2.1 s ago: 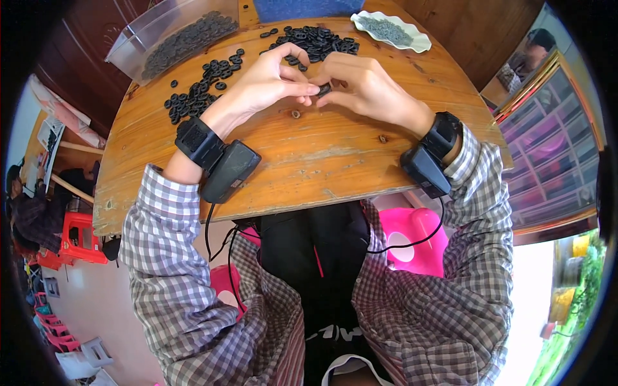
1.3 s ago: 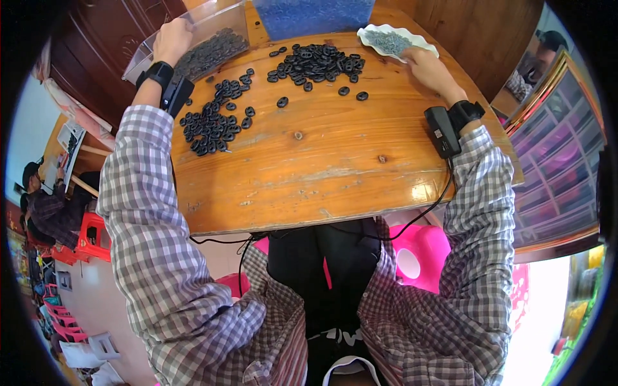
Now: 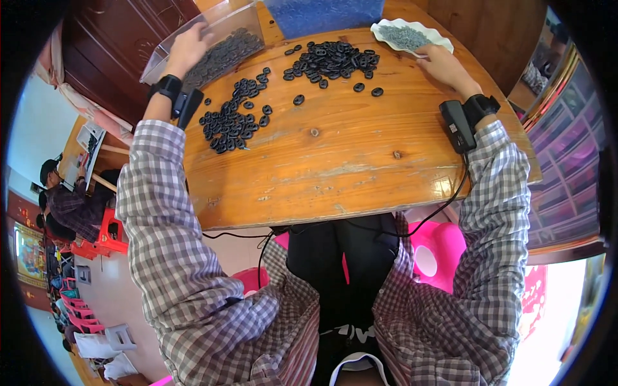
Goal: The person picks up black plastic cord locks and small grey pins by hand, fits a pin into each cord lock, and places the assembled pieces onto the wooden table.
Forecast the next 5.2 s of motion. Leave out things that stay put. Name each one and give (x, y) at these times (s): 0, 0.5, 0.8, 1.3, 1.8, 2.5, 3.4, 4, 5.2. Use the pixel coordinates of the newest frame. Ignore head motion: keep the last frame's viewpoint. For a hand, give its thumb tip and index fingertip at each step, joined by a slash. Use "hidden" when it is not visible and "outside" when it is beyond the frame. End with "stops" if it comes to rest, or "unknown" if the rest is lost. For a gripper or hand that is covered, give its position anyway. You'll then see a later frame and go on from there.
left hand: (208, 34)/(207, 27) (293, 64)/(296, 53) (321, 59)/(327, 49) (315, 62)/(321, 54) (319, 68)/(321, 63) (323, 90)/(329, 88) (325, 94)/(332, 86) (324, 94)/(330, 85) (321, 90)/(329, 81)
right hand: (422, 58)/(420, 51) (406, 46)/(403, 42) (349, 74)/(344, 69) (344, 79)/(341, 74) (349, 78)/(346, 76) (340, 80)/(336, 74) (342, 87)/(334, 81) (341, 89)/(334, 80) (340, 87)/(341, 76)

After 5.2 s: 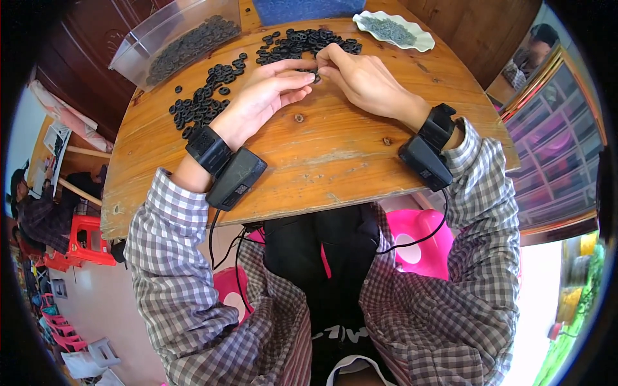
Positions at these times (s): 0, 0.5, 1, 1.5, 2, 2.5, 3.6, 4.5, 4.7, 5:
black cord lock insert: (316, 77) (318, 77) (317, 75) (313, 68) (330, 54) (333, 52) (323, 64) (321, 70) (321, 73) (324, 74)
black oval cord lock: (278, 85) (278, 85) (278, 85) (278, 85) (278, 85) (278, 75) (301, 69) (309, 72) (313, 74) (316, 75)
left hand: (305, 75)/(312, 66) (311, 76)/(316, 64) (312, 75)/(310, 71) (304, 67)/(307, 64) (289, 73)/(292, 62) (282, 84)/(285, 74) (293, 66)/(303, 61) (304, 71)/(309, 64) (306, 73)/(312, 66) (307, 76)/(312, 69)
right hand: (326, 73)/(326, 62) (329, 73)/(327, 64) (322, 74)/(325, 70) (321, 77)/(323, 66) (335, 52)/(334, 47) (339, 48)/(337, 42) (332, 62)/(322, 55) (328, 68)/(322, 64) (327, 71)/(320, 65) (328, 71)/(327, 64)

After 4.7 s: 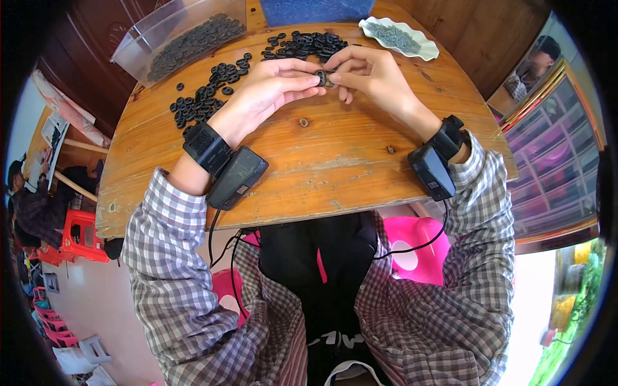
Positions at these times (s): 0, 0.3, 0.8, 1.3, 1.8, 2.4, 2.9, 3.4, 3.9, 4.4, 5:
black oval cord lock: (321, 78) (324, 79) (324, 82) (326, 89) (327, 93) (327, 92) (326, 92) (303, 72) (164, 3) hidden hidden
left hand: (313, 77)/(319, 70) (314, 80)/(319, 73) (312, 80)/(319, 73) (319, 86)/(323, 73) (320, 93)/(321, 77) (319, 91)/(321, 76) (314, 91)/(317, 75) (290, 71)/(292, 55) (157, 1)/outside (192, 5)/outside (257, 49)/(262, 48)
right hand: (334, 76)/(328, 70) (336, 76)/(335, 69) (332, 78)/(336, 71) (328, 95)/(318, 73) (331, 102)/(322, 85) (330, 101)/(325, 86) (330, 102)/(325, 87) (350, 74)/(346, 50) (407, 57)/(402, 50) (406, 54)/(399, 46) (399, 52)/(396, 46)

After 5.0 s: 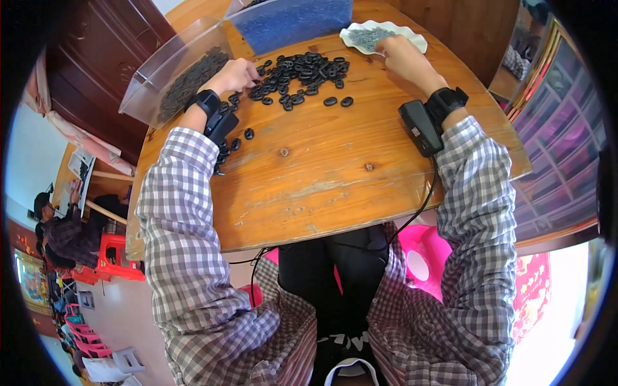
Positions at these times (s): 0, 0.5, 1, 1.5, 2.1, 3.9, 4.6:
left hand: (248, 79)/(254, 76) (247, 71)/(246, 65) (301, 112)/(308, 107) (305, 112)/(312, 108) (305, 114)/(311, 108) (287, 100)/(293, 94) (286, 97)/(292, 92)
right hand: (385, 55)/(381, 49) (390, 48)/(388, 45) (388, 51)/(382, 44) (398, 45)/(390, 36) (368, 52)/(359, 42) (307, 97)/(299, 87) (300, 87)/(296, 80)

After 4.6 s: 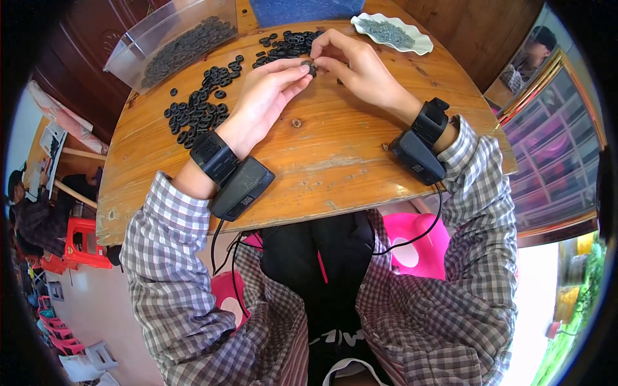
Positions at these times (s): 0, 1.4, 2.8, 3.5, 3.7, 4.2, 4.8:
left hand: (304, 67)/(310, 63) (307, 70)/(309, 61) (294, 68)/(302, 62) (294, 60)/(297, 59) (294, 62)/(297, 58) (302, 68)/(307, 66) (301, 69)/(305, 69)
right hand: (320, 59)/(317, 52) (319, 61)/(314, 50) (324, 63)/(312, 55) (324, 63)/(318, 59) (323, 64)/(315, 59) (321, 67)/(322, 57) (320, 70)/(326, 61)

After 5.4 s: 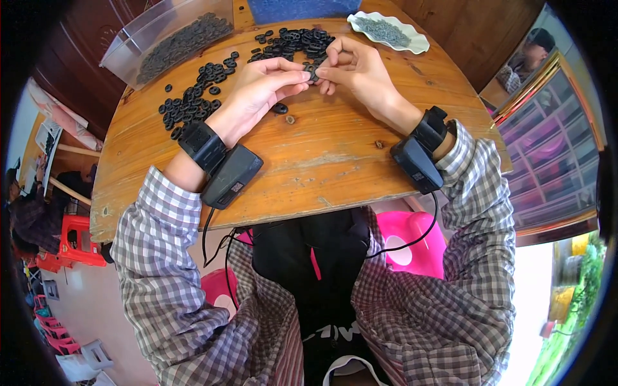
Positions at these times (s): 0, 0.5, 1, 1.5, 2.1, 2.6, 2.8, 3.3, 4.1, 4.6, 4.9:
left hand: (302, 73)/(305, 72) (307, 74)/(307, 62) (301, 70)/(300, 57) (163, 5)/(163, 4) (289, 66)/(293, 62) (318, 52)/(323, 44) (309, 74)/(316, 65) (304, 70)/(311, 66) (307, 72)/(308, 69) (311, 73)/(313, 69) (312, 73)/(315, 70)
right hand: (320, 71)/(329, 63) (319, 87)/(313, 65) (325, 78)/(320, 55) (395, 47)/(390, 42) (394, 43)/(391, 42) (394, 40)/(391, 38) (390, 36)/(387, 32) (327, 68)/(321, 62) stops

